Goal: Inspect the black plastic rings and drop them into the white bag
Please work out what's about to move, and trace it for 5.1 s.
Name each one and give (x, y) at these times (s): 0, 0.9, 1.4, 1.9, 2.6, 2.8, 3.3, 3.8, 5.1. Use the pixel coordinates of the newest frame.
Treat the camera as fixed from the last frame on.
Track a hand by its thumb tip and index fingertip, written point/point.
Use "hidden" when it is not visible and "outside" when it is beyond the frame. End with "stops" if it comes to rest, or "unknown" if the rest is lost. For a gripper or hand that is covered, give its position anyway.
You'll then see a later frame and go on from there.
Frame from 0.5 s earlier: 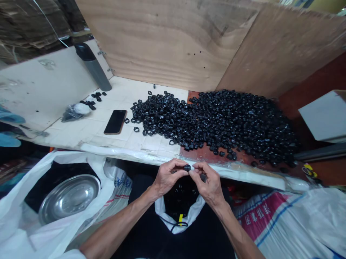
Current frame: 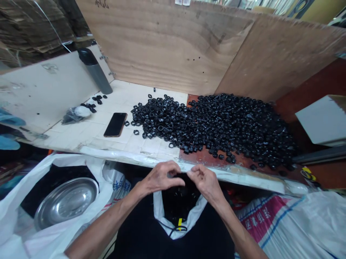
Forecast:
black plastic rings: hidden (184, 155) (188, 161) (187, 164) (188, 167) (189, 170) (186, 167) (183, 175) hidden
left hand: (183, 178)/(181, 174) (183, 158)/(186, 153) (188, 165)/(190, 157) (186, 168)/(189, 161) (187, 172)/(189, 165) (188, 173)/(190, 166) (185, 171)/(187, 164) (184, 178)/(187, 174) (186, 158)/(188, 155)

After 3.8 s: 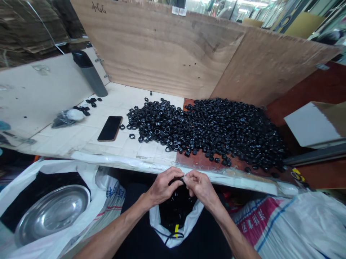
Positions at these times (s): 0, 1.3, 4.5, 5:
left hand: (181, 183)/(184, 178) (183, 162)/(185, 159) (182, 160)/(183, 158) unknown
right hand: (186, 175)/(187, 179) (193, 161)/(192, 158) unknown

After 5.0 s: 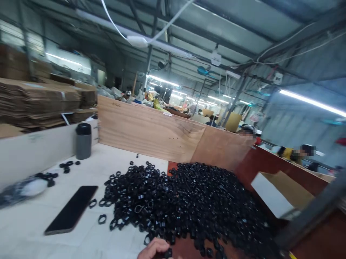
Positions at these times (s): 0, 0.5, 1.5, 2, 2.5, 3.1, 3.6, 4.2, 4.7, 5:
black plastic rings: hidden hidden hidden (176, 252) (172, 257) (176, 257) outside outside outside outside

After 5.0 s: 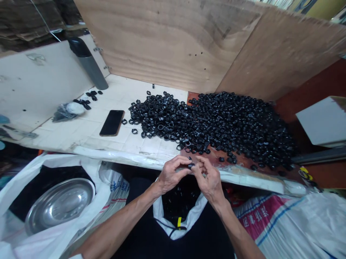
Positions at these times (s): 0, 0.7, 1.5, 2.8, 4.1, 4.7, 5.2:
black plastic rings: hidden hidden (189, 159) (186, 160) (186, 164) (187, 165) (188, 166)
left hand: (190, 171)/(191, 164) (188, 173)/(190, 167) (180, 155)/(177, 151) (185, 164)/(186, 158) (188, 169)/(188, 162) (188, 171)/(188, 164) (187, 171)/(187, 165)
right hand: (193, 166)/(192, 164) (192, 168)/(191, 172) (190, 161)/(191, 158) (191, 162)/(187, 159) (192, 165)/(191, 170) stops

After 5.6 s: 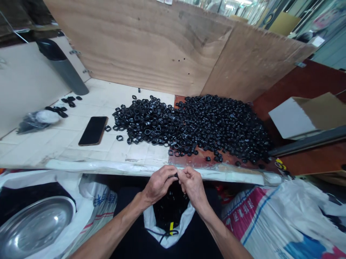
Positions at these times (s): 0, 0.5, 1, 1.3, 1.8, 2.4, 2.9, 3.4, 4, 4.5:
left hand: (175, 178)/(179, 174) (178, 184)/(178, 180) (178, 157)/(179, 158) (176, 160)/(176, 163) (175, 162)/(178, 157) stops
right hand: (179, 170)/(180, 180) (185, 172)/(185, 176) (196, 159)/(196, 153) (192, 160)/(190, 157) (186, 161)/(184, 158) (180, 162)/(180, 157) (180, 162)/(180, 160) (179, 161)/(179, 159) (179, 161)/(179, 156) (179, 159)/(179, 166)

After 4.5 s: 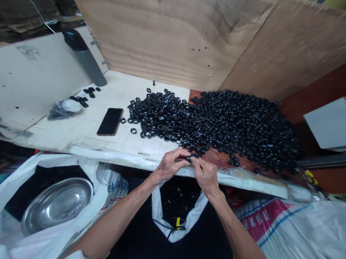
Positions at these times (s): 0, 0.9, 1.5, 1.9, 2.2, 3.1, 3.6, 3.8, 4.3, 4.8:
black plastic rings: (189, 159) (185, 181) hidden hidden hidden hidden hidden hidden hidden hidden
black plastic rings: hidden hidden (195, 159) (193, 162) (193, 165) stops
left hand: (190, 163)/(191, 156) (185, 185)/(189, 180) (190, 159)/(191, 158) (191, 165)/(193, 159) (188, 168)/(191, 161) (189, 173)/(192, 168) (191, 173)/(193, 169) (190, 174)/(193, 169) (191, 172)/(192, 168) (192, 167)/(193, 163)
right hand: (194, 160)/(193, 166) (191, 176)/(192, 185) (199, 162)/(199, 158) (197, 166)/(195, 160) (196, 168)/(197, 162) (195, 170)/(194, 166) (196, 171)/(194, 169) (195, 170)/(194, 168) (197, 166)/(192, 172) (198, 166)/(196, 169)

